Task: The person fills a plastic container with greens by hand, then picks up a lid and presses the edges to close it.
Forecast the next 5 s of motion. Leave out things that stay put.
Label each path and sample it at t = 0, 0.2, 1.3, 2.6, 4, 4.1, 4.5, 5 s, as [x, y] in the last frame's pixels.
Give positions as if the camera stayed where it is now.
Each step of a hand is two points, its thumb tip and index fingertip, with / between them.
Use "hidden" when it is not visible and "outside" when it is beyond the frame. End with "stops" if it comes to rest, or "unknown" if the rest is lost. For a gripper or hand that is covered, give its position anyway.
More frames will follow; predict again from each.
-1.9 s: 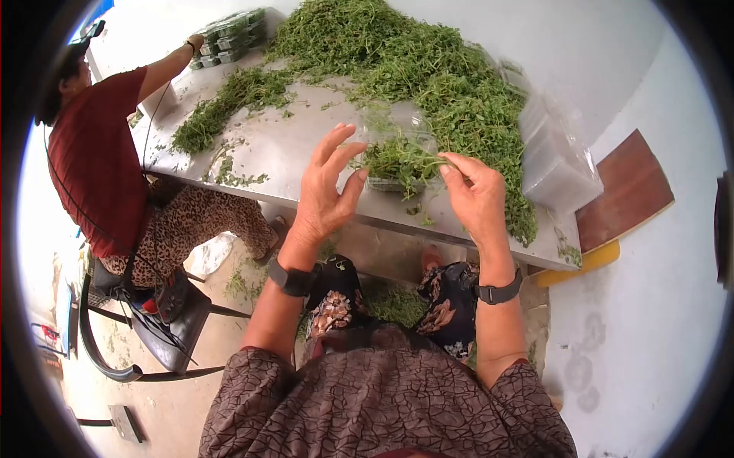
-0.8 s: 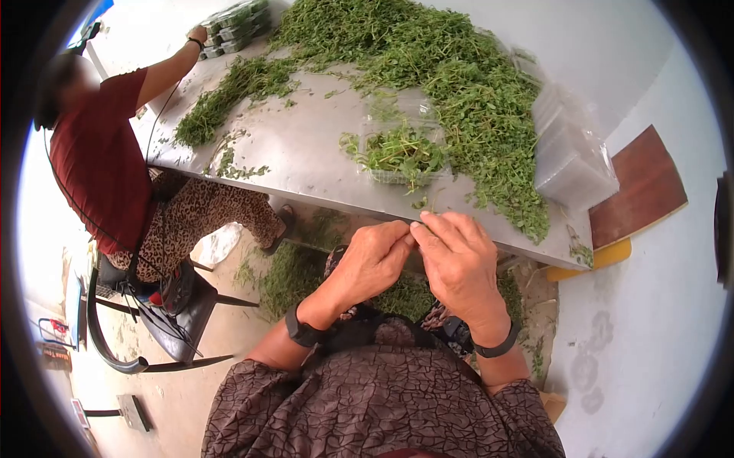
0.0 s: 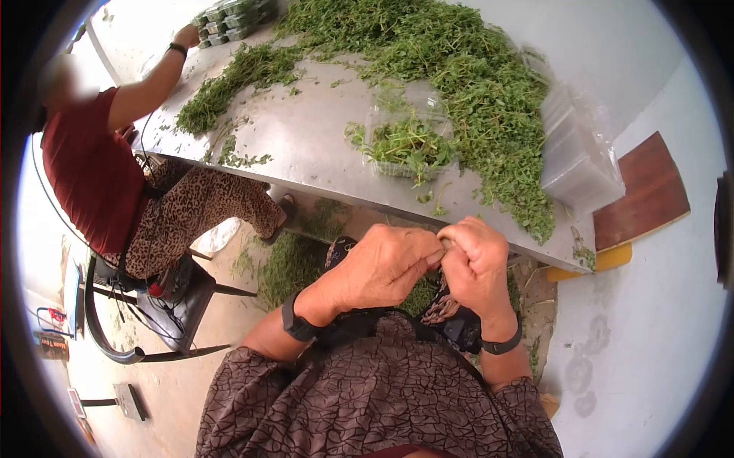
thin green stem: hidden hidden hidden [416, 146] [515, 209] [535, 237] hidden hidden
left hand: [428, 253]/[424, 254] [409, 203]/[413, 204] [421, 150]/[419, 137] [399, 158]/[400, 142] [397, 159]/[399, 152] [396, 159]/[397, 151] [373, 169]/[378, 147] [391, 174]/[395, 153]
right hand: [451, 242]/[445, 241] [469, 193]/[459, 188] [450, 179]/[452, 164] [428, 155]/[423, 148] [519, 194]/[513, 192] [542, 229]/[537, 227] [502, 230]/[505, 210] [420, 189]/[420, 167]

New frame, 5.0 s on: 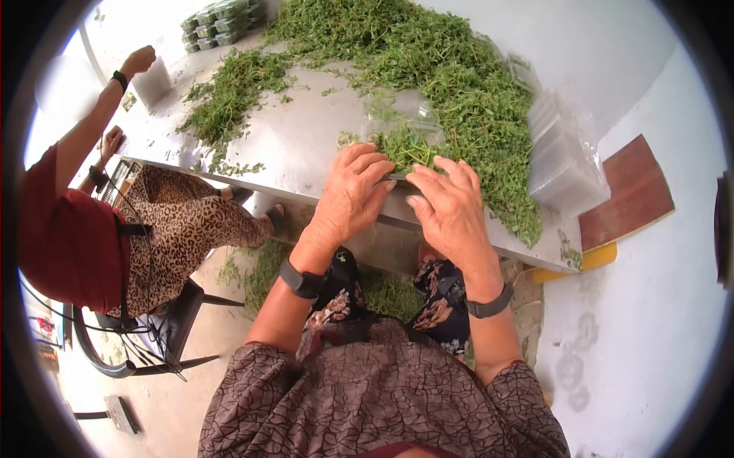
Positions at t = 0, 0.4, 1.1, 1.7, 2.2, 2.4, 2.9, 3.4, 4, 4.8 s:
left hand: [386, 184]/[391, 163] [384, 172]/[384, 158] [395, 178]/[395, 166] [371, 164]/[375, 149] [383, 167]/[387, 147] [403, 180]/[406, 158] [413, 192]/[419, 167] [414, 184]/[418, 164] [427, 190]/[430, 166] [348, 178]/[348, 161]
right hand: [417, 198]/[416, 177] [432, 178]/[434, 166] [423, 153]/[426, 148] [408, 141]/[409, 127] [460, 130]/[451, 124] [453, 147]/[450, 138] [463, 151]/[454, 146] [430, 150]/[434, 153] [432, 162]/[428, 160] [482, 141]/[490, 128]

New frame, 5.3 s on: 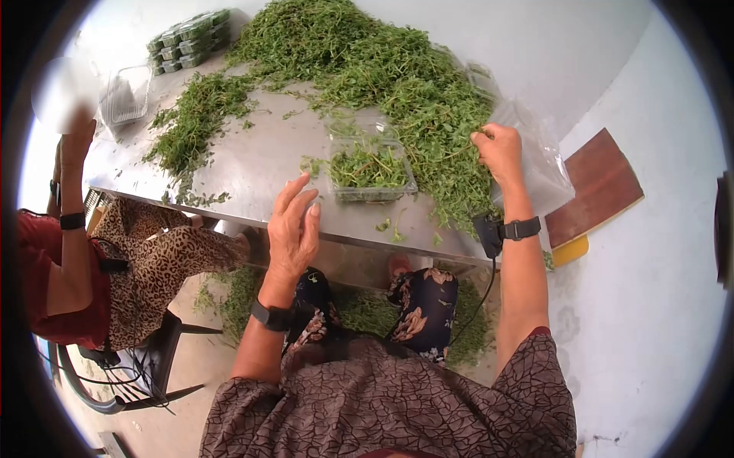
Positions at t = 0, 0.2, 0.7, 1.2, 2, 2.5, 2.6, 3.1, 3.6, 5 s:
bunch of leafy greens: [468, 142] [473, 147] [471, 137] [408, 174] [446, 167] [399, 163] [395, 164] [377, 181] [372, 193] [322, 124]
left hand: [314, 203]/[313, 192] [314, 205]/[313, 194] [355, 184]/[351, 150] [386, 191]/[389, 177] [395, 229]/[403, 235] [384, 180]/[370, 152] [415, 190]/[377, 134] [381, 178]/[382, 186] [366, 179]/[372, 189] [345, 111]/[350, 118]
right hand: [472, 135]/[476, 142] [480, 133]/[480, 142] [493, 127]/[487, 124] [433, 166]/[424, 164] [454, 159]/[448, 153] [431, 153]/[420, 154] [416, 154]/[404, 162] [405, 180]/[393, 192] [401, 216]/[391, 220] [463, 224]/[454, 227]

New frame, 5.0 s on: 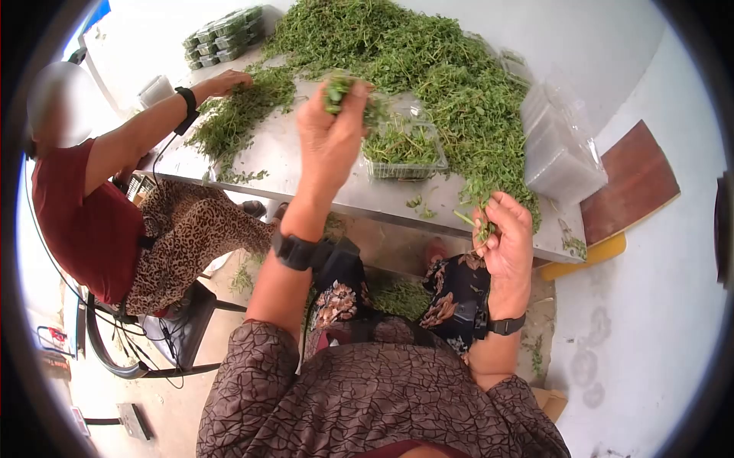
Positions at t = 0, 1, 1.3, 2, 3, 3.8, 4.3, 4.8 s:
bunch of leafy greens: [350, 101] [398, 142] [398, 142] [398, 142] [398, 142] [398, 142] hidden hidden
leafy sprig with thick stem: [479, 226] [426, 227] [405, 212] [401, 231] [413, 300] [349, 140] hidden hidden
left hand: [366, 85]/[373, 92] [423, 236]/[426, 192] [389, 202]/[391, 202] [405, 234]/[402, 228] [407, 303]/[406, 301] [346, 141]/[362, 130] [383, 116]/[392, 98] [385, 145]/[391, 132]
right hand: [489, 199]/[480, 202] [438, 210]/[426, 223] [434, 219]/[415, 225] [415, 237]/[415, 243] [430, 290]/[426, 288] [460, 231]/[462, 210] [453, 177]/[455, 149] [426, 176]/[428, 151]

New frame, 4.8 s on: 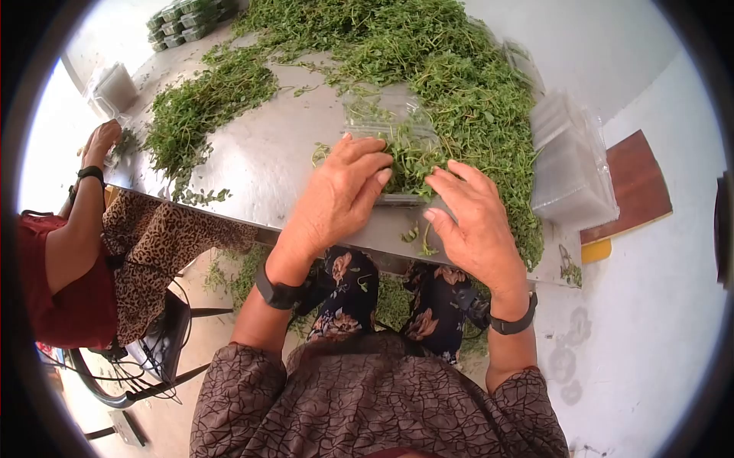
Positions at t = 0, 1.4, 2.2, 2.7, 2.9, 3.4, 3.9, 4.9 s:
small bunch of leafy greens: hidden hidden [495, 149] [468, 152] [482, 147] [430, 157] [414, 165] hidden
left hand: [380, 169]/[389, 150] [378, 206]/[388, 184] [350, 203]/[358, 183] [336, 199]/[340, 167] [336, 197]/[337, 168] [336, 196]/[335, 170] [377, 213]/[384, 173] [388, 171]/[389, 164]
right hand: [430, 213]/[434, 179] [461, 161]/[456, 138] [501, 146]/[498, 142] [494, 150]/[496, 147] [510, 134]/[510, 134] [449, 138]/[446, 111] [458, 187]/[457, 166] [437, 179]/[438, 161]

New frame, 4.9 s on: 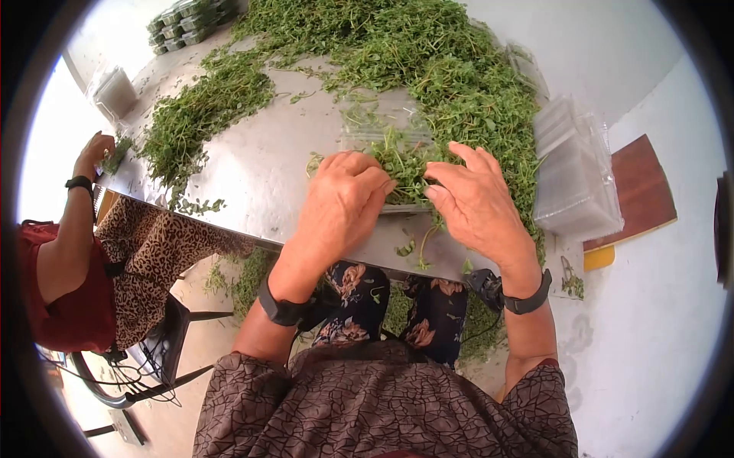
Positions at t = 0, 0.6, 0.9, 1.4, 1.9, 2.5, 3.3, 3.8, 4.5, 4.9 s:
clear plastic clamshell container: [396, 159] [396, 159] [396, 159] [396, 159] [396, 159] [387, 161] [386, 177] [392, 180] [392, 176] [398, 188]
left hand: [382, 183]/[383, 176] [376, 194]/[383, 175] [385, 200]/[381, 187] [382, 205]/[381, 191] [375, 203]/[379, 181] [338, 173]/[351, 163] [322, 231]/[341, 235] [283, 202]/[286, 180] [304, 201]/[296, 158] [332, 201]/[319, 143]
right hand: [433, 191]/[435, 172] [445, 182]/[435, 163] [416, 191]/[412, 175] [426, 161]/[426, 150] [446, 173]/[443, 155] [406, 222]/[404, 197] [435, 250]/[436, 226] [461, 244]/[453, 220] [466, 224]/[445, 212] [467, 216]/[451, 215]

